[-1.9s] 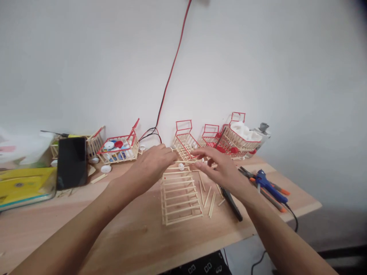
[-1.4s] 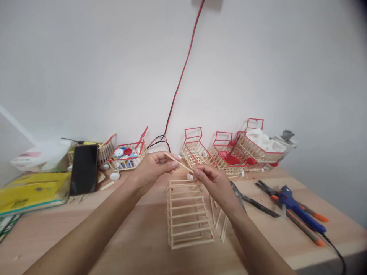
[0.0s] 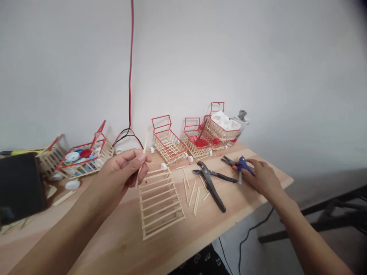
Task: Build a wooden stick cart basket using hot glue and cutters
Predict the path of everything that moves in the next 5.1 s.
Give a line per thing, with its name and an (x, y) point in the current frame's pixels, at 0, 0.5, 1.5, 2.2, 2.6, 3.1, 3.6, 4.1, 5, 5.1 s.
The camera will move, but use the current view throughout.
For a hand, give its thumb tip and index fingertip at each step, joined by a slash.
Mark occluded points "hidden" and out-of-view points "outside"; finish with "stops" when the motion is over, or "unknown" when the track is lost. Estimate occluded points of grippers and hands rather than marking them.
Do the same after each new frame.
thin wooden stick: (143, 157) (151, 166) (163, 183) stops
blue hot glue gun: (244, 165) (251, 165) (208, 172) stops
left hand: (148, 154)/(149, 164) (159, 163)/(155, 177) (172, 181)/(170, 191) stops
right hand: (242, 168)/(246, 161) (250, 169)/(251, 169) (207, 177)/(201, 180) (204, 177)/(202, 180) (205, 177)/(203, 182) (205, 177)/(203, 183) (205, 177)/(205, 186) (204, 177)/(205, 184) (205, 177)/(207, 187) (205, 178)/(208, 188)

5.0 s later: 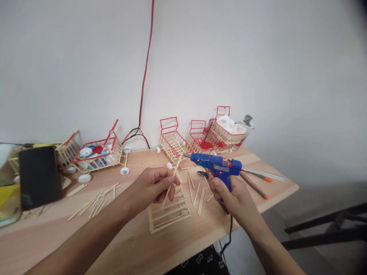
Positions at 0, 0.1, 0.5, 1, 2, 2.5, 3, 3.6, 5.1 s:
thin wooden stick: (173, 181) (173, 181) (172, 182) (172, 182) (164, 162) (164, 167) (165, 168) (172, 178) (164, 198)
blue hot glue gun: (219, 167) (219, 166) (219, 164) (221, 166) (216, 185) (207, 196) (206, 196) (236, 187) hidden
left hand: (181, 177)/(179, 188) (181, 177)/(179, 188) (181, 177)/(179, 189) (181, 177)/(180, 188) (171, 167)/(165, 173) (170, 168)/(164, 171) (169, 168)/(163, 173) (181, 186)/(171, 188) (183, 195)/(178, 197)
right hand: (211, 177)/(213, 186) (211, 177)/(213, 187) (211, 175)/(210, 181) (212, 176)/(212, 184) (210, 196)/(206, 203) (202, 209)/(201, 217) (200, 211)/(202, 219) (228, 199)/(224, 208) unknown

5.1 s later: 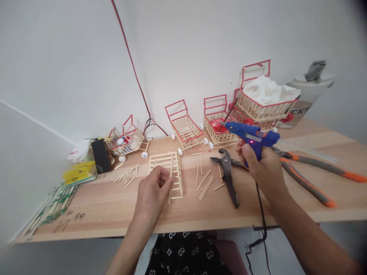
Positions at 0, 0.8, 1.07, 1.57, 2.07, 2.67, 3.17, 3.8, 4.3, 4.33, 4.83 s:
blue hot glue gun: hidden (242, 140) (242, 140) (242, 140) (255, 141) (207, 217) (200, 223) (198, 222) (202, 218) stops
left hand: (173, 178)/(169, 180) (174, 175)/(171, 178) (174, 174)/(172, 178) (173, 175)/(172, 179) (163, 184)/(168, 182) (145, 191)/(149, 189) (130, 205)/(134, 202) stops

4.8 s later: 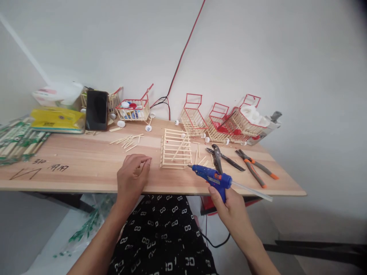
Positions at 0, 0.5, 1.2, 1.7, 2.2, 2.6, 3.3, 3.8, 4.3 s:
blue hot glue gun: (214, 178) (215, 179) (218, 179) (218, 178) (241, 151) (248, 139) stops
left hand: (149, 161)/(151, 162) (149, 160)/(151, 162) (148, 160)/(151, 162) (148, 160)/(151, 162) (148, 160)/(150, 160) (163, 162)/(166, 160) (177, 161)/(177, 161) (191, 164)/(191, 164) (186, 162)/(188, 163)
right hand: (210, 187)/(207, 180) (211, 186)/(207, 179) (213, 188)/(209, 179) (213, 187)/(210, 182) (226, 161)/(220, 157) (238, 145)/(233, 144) (238, 143)/(233, 143) stops

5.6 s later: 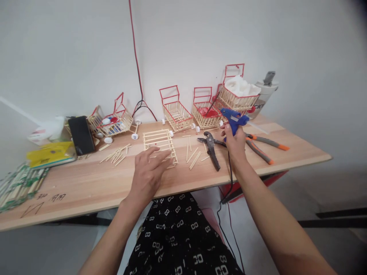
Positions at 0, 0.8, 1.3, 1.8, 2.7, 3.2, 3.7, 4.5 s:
left hand: (162, 163)/(174, 161) (164, 138)/(170, 137) (168, 141)/(171, 141) (166, 140)/(170, 139) (170, 152)/(171, 148) (169, 151)/(170, 145) (168, 153)/(170, 146) (174, 157)/(172, 140)

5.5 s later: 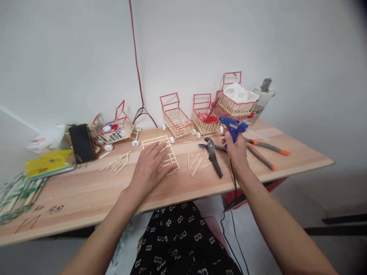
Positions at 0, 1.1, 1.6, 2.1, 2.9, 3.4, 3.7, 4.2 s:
blue hot glue gun: (233, 126) (185, 132) (183, 133) (184, 133) stops
right hand: (226, 131)/(224, 134) (187, 134)/(188, 147) (185, 134)/(189, 149) (185, 136)/(192, 149) (185, 138)/(192, 151) (186, 137)/(193, 150) (188, 137)/(193, 150) (187, 138)/(189, 151)

